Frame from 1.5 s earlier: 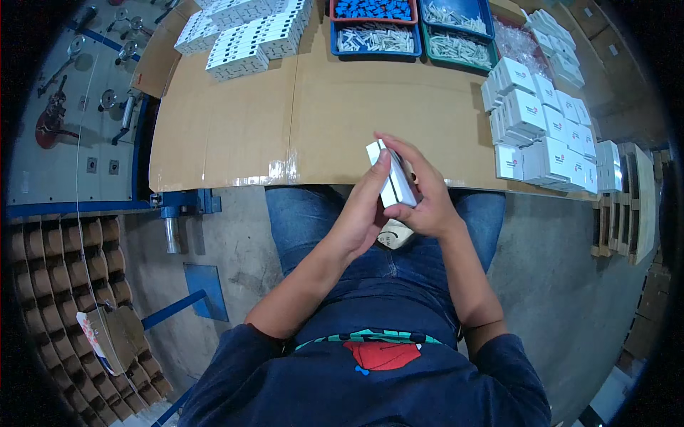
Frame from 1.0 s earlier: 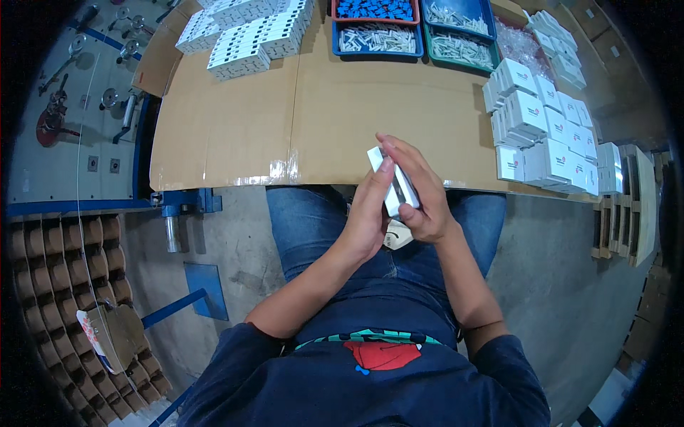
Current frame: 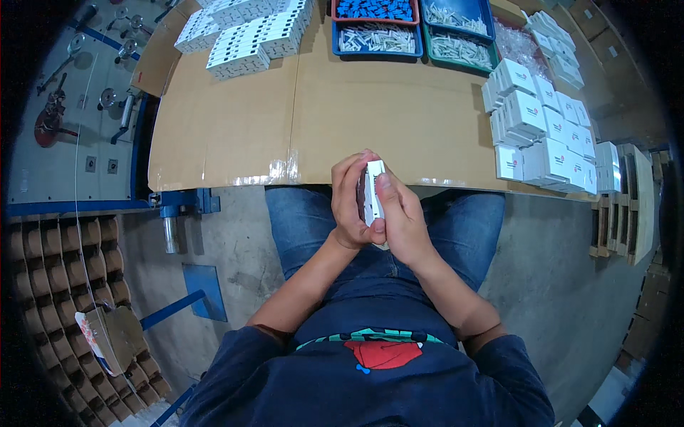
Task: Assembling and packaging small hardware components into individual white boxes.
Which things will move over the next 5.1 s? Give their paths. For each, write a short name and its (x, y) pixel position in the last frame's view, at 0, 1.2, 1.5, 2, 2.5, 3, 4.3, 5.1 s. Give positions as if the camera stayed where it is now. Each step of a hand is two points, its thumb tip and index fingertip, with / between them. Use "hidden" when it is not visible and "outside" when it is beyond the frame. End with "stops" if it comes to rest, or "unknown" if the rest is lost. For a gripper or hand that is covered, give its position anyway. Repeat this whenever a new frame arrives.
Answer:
white square plastic base with molded interior: (369, 194) (370, 188) (378, 184) (393, 185) (382, 147) (383, 131) stops
white square plastic cover: (377, 191) (382, 187) (395, 181) (440, 158) (436, 134) (425, 134) stops
left hand: (389, 220)/(363, 156) (346, 135)/(393, 149) (357, 143)/(396, 154) (357, 143)/(406, 156) (386, 160)/(363, 126) (373, 152)/(358, 125) (345, 142)/(328, 127) (346, 150)/(325, 131)
right hand: (382, 176)/(363, 161) (362, 218)/(371, 152) (377, 203)/(386, 150) (452, 168)/(423, 129) (434, 137)/(450, 125) (416, 158)/(426, 144) (458, 132)/(460, 124) (528, 68)/(522, 65)

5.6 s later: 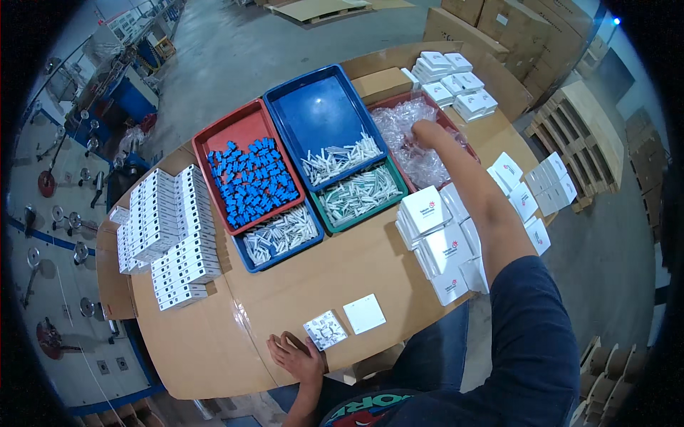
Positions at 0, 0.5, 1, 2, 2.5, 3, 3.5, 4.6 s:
small clear plastic bag: hidden hidden (430, 127) (354, 338) (346, 350) (347, 354) (348, 357) (338, 354)
left hand: (307, 341)/(282, 335) (308, 342)/(283, 335) (310, 336)/(284, 331) (351, 338)/(352, 333) (336, 349)/(337, 344) (337, 345)/(344, 342) (336, 343)/(353, 348) (333, 346)/(334, 341)
right hand: (417, 139)/(416, 138) (412, 140)/(415, 135) (431, 128)/(428, 123) (365, 340)/(359, 333) (356, 351)/(351, 340) (358, 359)/(354, 356) (360, 358)/(360, 352) (357, 355)/(345, 348)

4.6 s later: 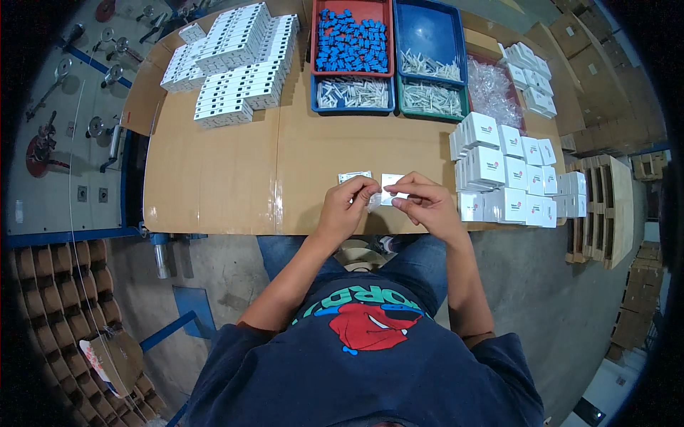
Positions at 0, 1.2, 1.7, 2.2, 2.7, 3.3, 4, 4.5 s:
left hand: (375, 188)/(375, 187) (372, 191)/(372, 185) (368, 191)/(373, 185) (368, 190)/(372, 184) (367, 192)/(373, 182) (378, 203)/(379, 179) (380, 206)/(381, 188) (381, 216)/(385, 189)

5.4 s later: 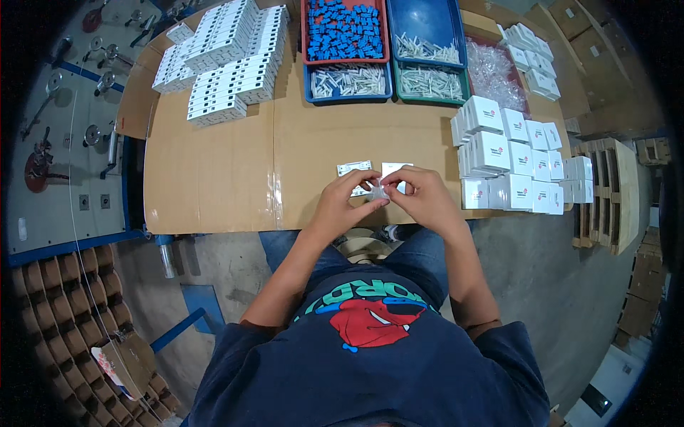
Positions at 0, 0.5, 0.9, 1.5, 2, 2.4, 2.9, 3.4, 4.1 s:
small clear plastic bag: (377, 193) (376, 194) (377, 192) (375, 193) (376, 193) (375, 190) (366, 194) (356, 207) (361, 208)
left hand: (383, 202)/(378, 178) (382, 200)/(380, 179) (380, 195)/(384, 177) (377, 193)/(381, 175) (379, 195)/(382, 175) (381, 196)/(381, 176) (370, 204)/(368, 185) (361, 218)/(358, 199) (364, 217)/(363, 200)
right hand: (388, 189)/(385, 182) (390, 196)/(385, 187) (394, 195)/(387, 187) (391, 193)/(388, 185) (393, 189)/(392, 185) (391, 187)/(390, 182) (423, 102)/(420, 98) (417, 91)/(417, 88) (427, 88)/(424, 82)

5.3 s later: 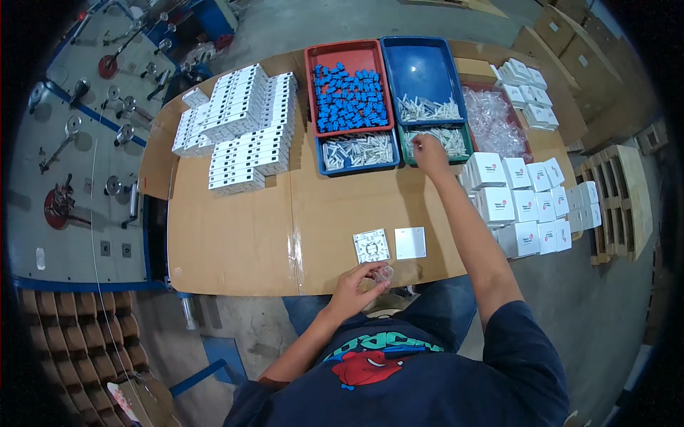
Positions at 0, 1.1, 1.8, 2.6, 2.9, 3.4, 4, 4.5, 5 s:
small clear plastic bag: (382, 274) (363, 270) (348, 251) (364, 241) (360, 252) (356, 262) (365, 258) (365, 248) (376, 246)
small white plastic wall plug: hidden hidden (375, 141) (363, 235) hidden hidden hidden hidden hidden
small white plastic wall plug: hidden hidden hidden hidden hidden hidden (441, 95) (438, 120) (378, 237)
left hand: (386, 283)/(384, 266) (371, 277)/(366, 259) (357, 257)/(347, 240) (370, 248)/(359, 230) (365, 259)/(357, 241) (361, 268)/(354, 251) (369, 266)/(364, 247) (371, 254)/(364, 237) (382, 254)/(374, 234)
right hand: (417, 145)/(414, 140) (370, 144)/(372, 141) (372, 144)/(379, 142) (375, 212)/(376, 218) (415, 147)/(415, 144) (447, 110)/(448, 108) (441, 95)/(443, 93) (436, 121)/(434, 117) (387, 238)/(388, 234)

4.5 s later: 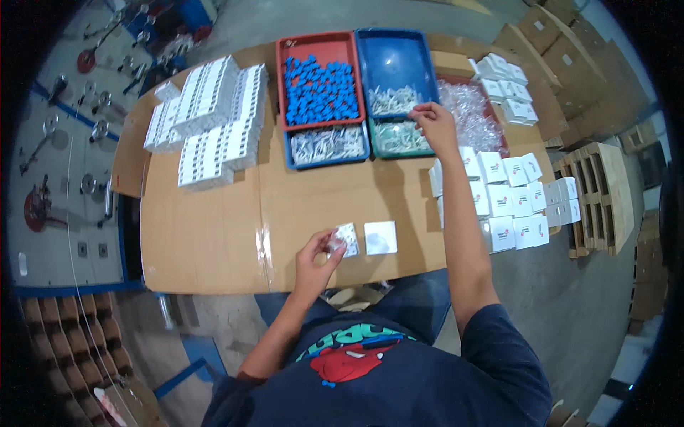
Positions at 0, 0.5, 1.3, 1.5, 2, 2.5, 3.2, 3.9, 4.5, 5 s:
small clear plastic bag: (336, 243) (345, 241) (337, 263) (328, 258) (325, 244) (324, 242) (333, 250) (333, 247) (331, 243) (329, 243)
small white plastic wall plug: (414, 113) (347, 232) hidden hidden hidden hidden hidden hidden hidden hidden
small white plastic wall plug: hidden hidden hidden hidden (346, 128) (343, 151) (331, 238) hidden hidden hidden
left hand: (341, 249)/(334, 231) (352, 249)/(344, 229) (342, 269)/(337, 253) (334, 263)/(328, 247) (331, 250)/(324, 235) (331, 248)/(323, 230) (341, 256)/(331, 237) (338, 256)/(333, 239) (336, 249)/(330, 233) (335, 249)/(330, 234)
right hand: (412, 114)/(410, 110) (357, 233)/(358, 229) (351, 142)/(348, 137) (345, 143)/(341, 138) (349, 131)/(345, 127) (344, 157)/(342, 150) (338, 236)/(334, 227) (392, 170)/(393, 165) (410, 119)/(407, 116) (408, 104)/(412, 100)

